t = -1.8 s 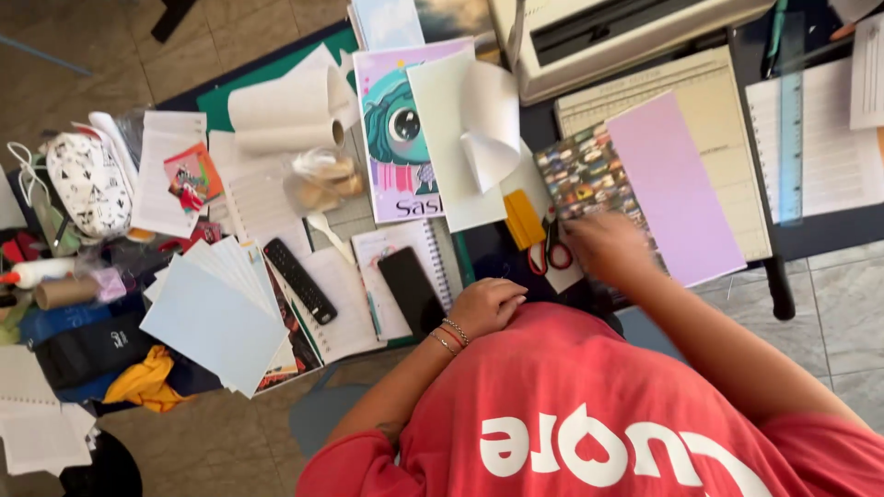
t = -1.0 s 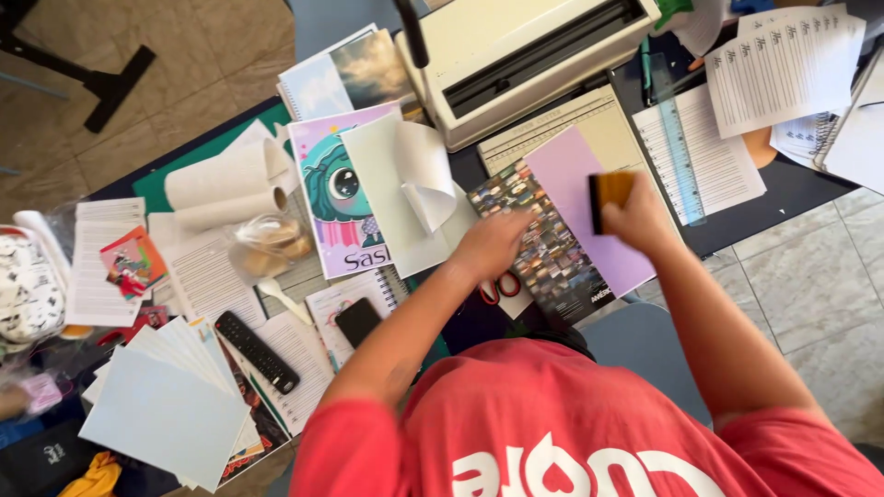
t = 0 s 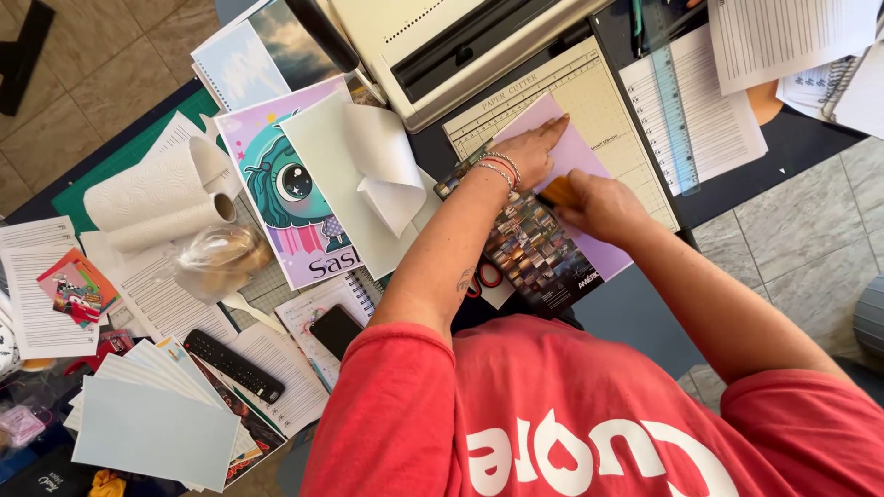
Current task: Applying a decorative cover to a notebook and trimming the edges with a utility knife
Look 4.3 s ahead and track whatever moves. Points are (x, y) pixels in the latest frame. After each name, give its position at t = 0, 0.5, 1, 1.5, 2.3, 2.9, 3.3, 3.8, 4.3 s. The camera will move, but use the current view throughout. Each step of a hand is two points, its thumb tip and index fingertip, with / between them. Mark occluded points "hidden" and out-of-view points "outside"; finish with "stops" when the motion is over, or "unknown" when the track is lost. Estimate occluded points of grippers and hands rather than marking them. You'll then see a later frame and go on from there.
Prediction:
yellow squeegee with black edge: (559, 193) (568, 183) (547, 198) (575, 176) (541, 131) (571, 132) (536, 113) (664, 180) (565, 184)
photo-collage notebook cover with lilac strip: (539, 221) (541, 218) (547, 222) (544, 210) (546, 202) (538, 196) (540, 203) stops
left hand: (547, 155)/(565, 118) (531, 156)/(566, 118) (529, 161)/(567, 118) (538, 145)/(558, 92) (580, 274)/(588, 232) (583, 278)/(591, 228) (579, 281)/(588, 229) (590, 286)/(600, 227) (550, 242)/(544, 170)
right hand: (562, 216)/(575, 193) (561, 205)/(580, 183) (541, 218)/(555, 196) (557, 181)/(577, 166) (521, 138)/(554, 130) (552, 139)/(587, 132) (516, 122)/(549, 115) (656, 180)/(678, 173) (570, 204)/(573, 180)

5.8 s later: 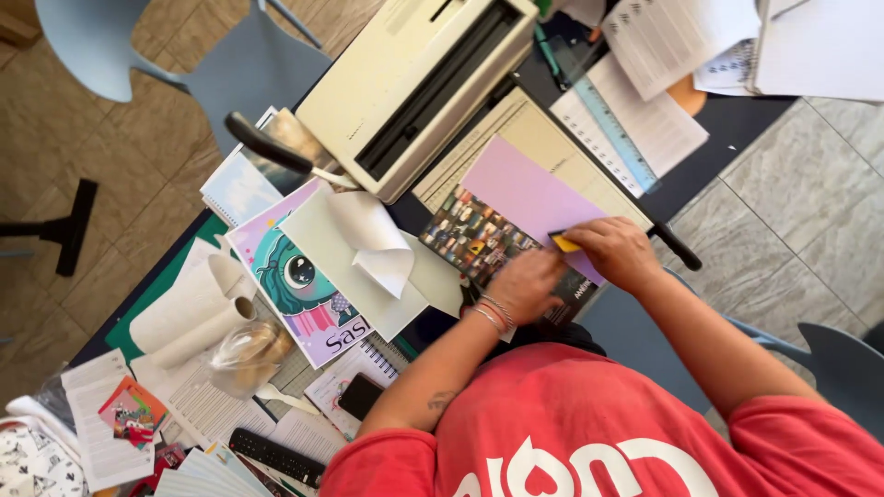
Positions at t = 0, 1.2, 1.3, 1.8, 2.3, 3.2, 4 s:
yellow squeegee with black edge: (565, 242) (482, 152) (501, 173) (479, 190) (528, 190) (433, 316) (433, 316)
photo-collage notebook cover with lilac strip: (514, 228) (525, 232) (524, 225) (518, 231) (519, 238) (521, 211) (521, 211)
curled white backing paper: (376, 243) (376, 243) (376, 243) (376, 243) (376, 243) (368, 233) (554, 331)
left hand: (563, 307)/(570, 266) (563, 310)/(568, 262) (564, 310)/(568, 260) (565, 310)/(569, 261) (561, 297)/(557, 272) (410, 325)/(392, 312) (544, 317)/(581, 310)
right hand: (578, 236)/(568, 236) (480, 141)/(480, 145) (497, 165)/(496, 167) (474, 179)/(472, 182) (522, 203)/(519, 178) (401, 278)/(392, 243) (568, 366)/(555, 346)

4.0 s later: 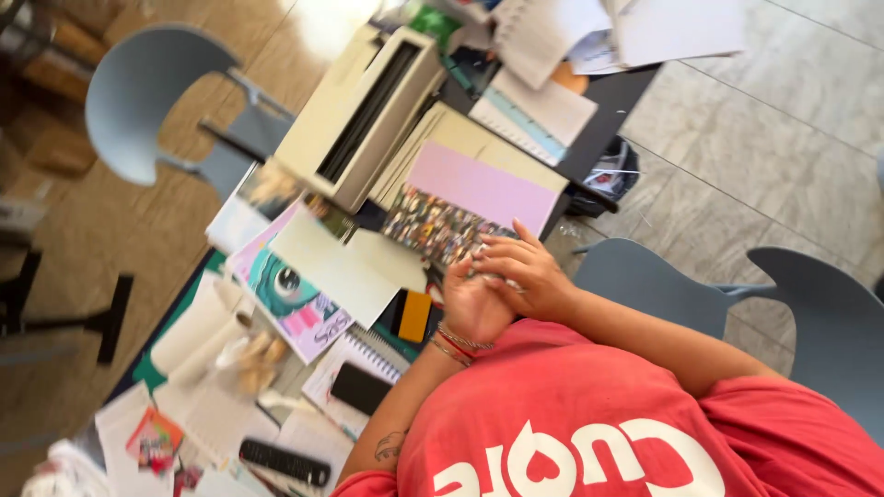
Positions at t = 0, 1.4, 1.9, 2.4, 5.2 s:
Sasha cartoon cover sheet: (286, 286) (286, 286) (286, 286) hidden (254, 315)
stack of white notebook pages: (677, 28) (677, 28) outside outside hidden
left hand: (464, 250)/(494, 241) (517, 262)/(516, 239) (724, 85)/(716, 42) (692, 14)/(677, 4) (283, 386)/(274, 387)
right hand: (487, 282)/(474, 269) (632, 136)/(627, 144) (792, 24)/(755, 31) (705, 11)/outside unknown

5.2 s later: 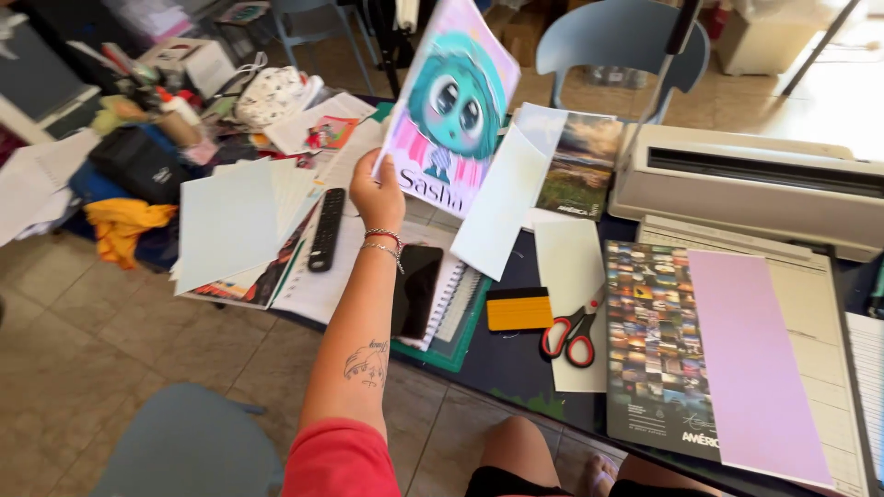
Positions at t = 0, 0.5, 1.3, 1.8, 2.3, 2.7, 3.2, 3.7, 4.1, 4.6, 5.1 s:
photo-collage notebook cover with lilac strip: (707, 356) (707, 356) (707, 356) (707, 356) (695, 342) (568, 255) (533, 283) stops
Sasha cartoon cover sheet: (449, 110) (390, 120) (738, 270) (622, 237) (410, 241) (349, 235) (650, 361) (753, 385) (739, 377) (732, 372) (746, 372)
paper cutter blade arm with black handle: (870, 463) (870, 463) (870, 463) (870, 463) (870, 463) (870, 463) (870, 463) (870, 463) (870, 463) outside outside
left hand: (384, 157)/(382, 150) (334, 223)/(329, 215) (586, 338)/(578, 330) (518, 342)/(514, 328) (373, 369)/(371, 364) (344, 372)/(345, 352) (502, 328)/(503, 315) (729, 385)/(710, 325) (700, 412)/(704, 351) (686, 407)/(697, 350) (705, 398)/(713, 342)

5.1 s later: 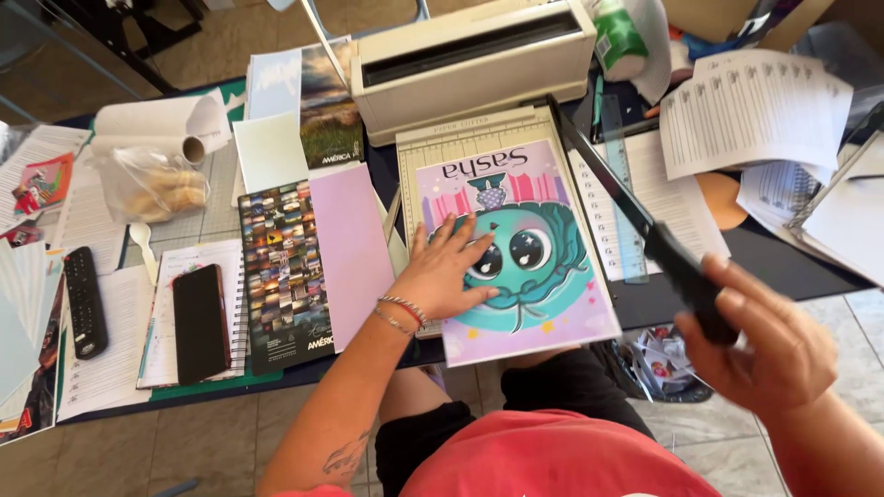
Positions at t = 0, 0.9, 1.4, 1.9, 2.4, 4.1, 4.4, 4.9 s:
Sasha cartoon cover sheet: (515, 253) (524, 226) (522, 225) (520, 226) (514, 224) (518, 213) stops
paper cutter blade arm with black handle: (663, 251) (700, 87) (692, 70) (691, 72) (701, 113) hidden (684, 84) (691, 76)
left hand: (496, 290)/(493, 234) (588, 217)/(558, 133) (586, 216)/(558, 134) (585, 217)/(557, 135) (587, 221)/(562, 140) (602, 277)/(578, 178) stops
right hand: (686, 319)/(730, 295) (750, 112)/(820, 16) (755, 50)/(766, 1) (756, 51)/(762, 9) (727, 225)/(754, 238) (759, 94)/(763, 151) (747, 69)/(738, 99) (736, 76)/(819, 22)

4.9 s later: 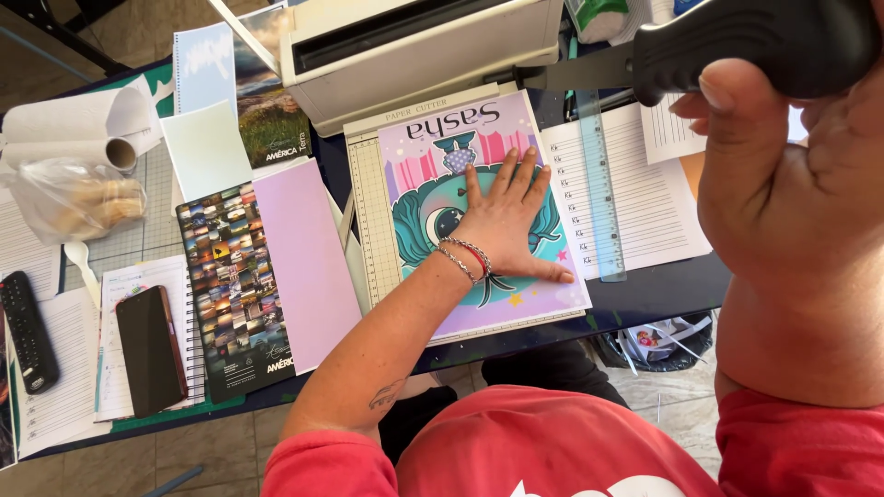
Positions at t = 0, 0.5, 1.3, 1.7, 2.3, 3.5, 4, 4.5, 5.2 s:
left hand: (572, 283)/(548, 165) (571, 285)/(547, 167) (568, 283)/(547, 164) (566, 285)/(545, 165) (571, 202)/(525, 118) (569, 196)/(525, 117) stops
right hand: (727, 71)/outside (726, 58)/outside (721, 56)/outside (720, 50)/outside (725, 52)/outside (724, 73)/outside (716, 81)/outside (709, 80)/outside (718, 70)/outside

